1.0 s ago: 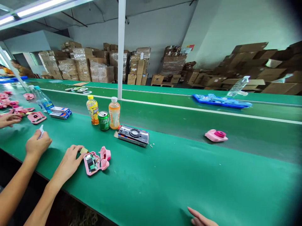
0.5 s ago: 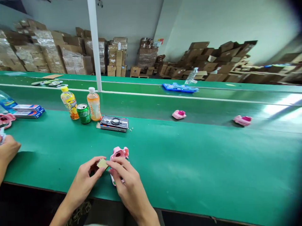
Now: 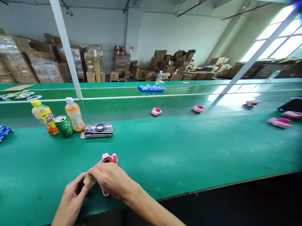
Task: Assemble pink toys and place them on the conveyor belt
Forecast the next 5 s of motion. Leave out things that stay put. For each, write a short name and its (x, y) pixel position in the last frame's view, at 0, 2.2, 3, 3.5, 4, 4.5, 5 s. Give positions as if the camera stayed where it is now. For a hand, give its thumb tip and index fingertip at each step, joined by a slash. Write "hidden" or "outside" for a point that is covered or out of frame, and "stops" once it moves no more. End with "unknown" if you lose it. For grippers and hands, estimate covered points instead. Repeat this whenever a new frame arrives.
pink toy camera: (109, 166) (109, 166) (109, 166) (97, 171) stops
left hand: (92, 179)/(94, 175) (91, 171)/(95, 174) (92, 175)/(91, 170) (91, 178)/(94, 175) (91, 178)/(95, 175) (96, 190)/(96, 176) (94, 192)/(98, 178)
right hand: (94, 178)/(93, 178) (100, 181)/(91, 173) (96, 176)/(95, 178) (104, 175)/(97, 176) (102, 178)/(99, 180) (103, 182)/(99, 179) (108, 178)/(109, 180)

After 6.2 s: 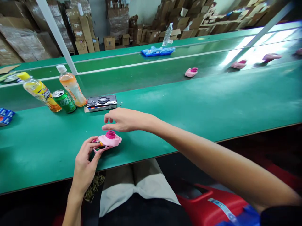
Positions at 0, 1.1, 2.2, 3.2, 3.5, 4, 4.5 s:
pink toy camera: (108, 141) (93, 141) (108, 131) (120, 136) (129, 117) (147, 76) (155, 79)
left hand: (101, 149)/(101, 146) (85, 133)/(95, 124) (99, 126)/(101, 123) (112, 139)/(109, 130) (114, 138)/(110, 127) unknown
right hand: (103, 130)/(108, 128) (103, 133)/(92, 137) (114, 134)/(113, 133) (121, 150)/(128, 141) (134, 130)/(138, 120) (144, 83)/(146, 80) (153, 80)/(153, 85)

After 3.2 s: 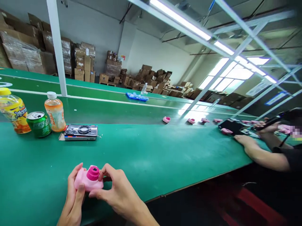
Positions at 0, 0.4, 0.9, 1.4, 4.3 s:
pink toy camera: (90, 179) (101, 160) (125, 116) (131, 123) (131, 123)
pink toy camera: hidden hidden hidden (39, 175) (80, 183)
right hand: (87, 196)/(98, 183) (106, 169)/(112, 157) (123, 119)/(126, 117) (130, 119)/(130, 122) (93, 200)/(92, 190)

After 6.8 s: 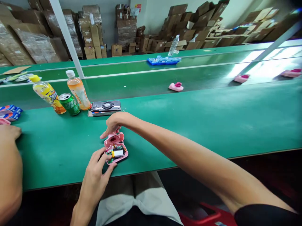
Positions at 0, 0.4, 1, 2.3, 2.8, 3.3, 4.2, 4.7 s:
pink toy camera: (116, 149) (103, 144) (108, 136) (132, 133) (133, 141) (148, 88) (152, 85) (152, 85)
left hand: (112, 161)/(111, 159) (91, 147)/(92, 140) (91, 128)/(100, 120) (110, 124)/(109, 119) (117, 141)/(113, 132) (118, 140)/(109, 132) (92, 144)/(94, 138) (94, 109)/(96, 111)
right hand: (102, 139)/(114, 136) (103, 133)/(104, 133) (104, 120)/(97, 122) (129, 136)/(126, 130) (126, 150)/(127, 139) (148, 94)/(150, 94) (167, 92)/(165, 97) unknown

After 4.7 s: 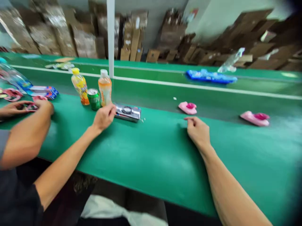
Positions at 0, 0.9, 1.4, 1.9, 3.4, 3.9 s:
pink toy camera: hidden hidden hidden hidden (117, 157) (126, 165)
left hand: (114, 112)/(116, 115) (114, 114)/(116, 115) (117, 118)/(117, 121) (118, 119)/(117, 122) (112, 144)/(108, 146) (115, 146)/(114, 151)

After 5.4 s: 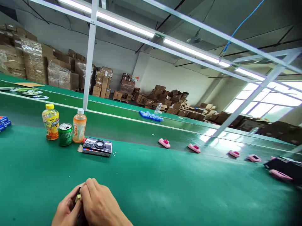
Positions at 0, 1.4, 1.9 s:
left hand: (84, 193)/(86, 185) (88, 194)/(87, 197) (87, 193)/(87, 198)
right hand: (80, 194)/(80, 195) outside (83, 225)/(86, 220)

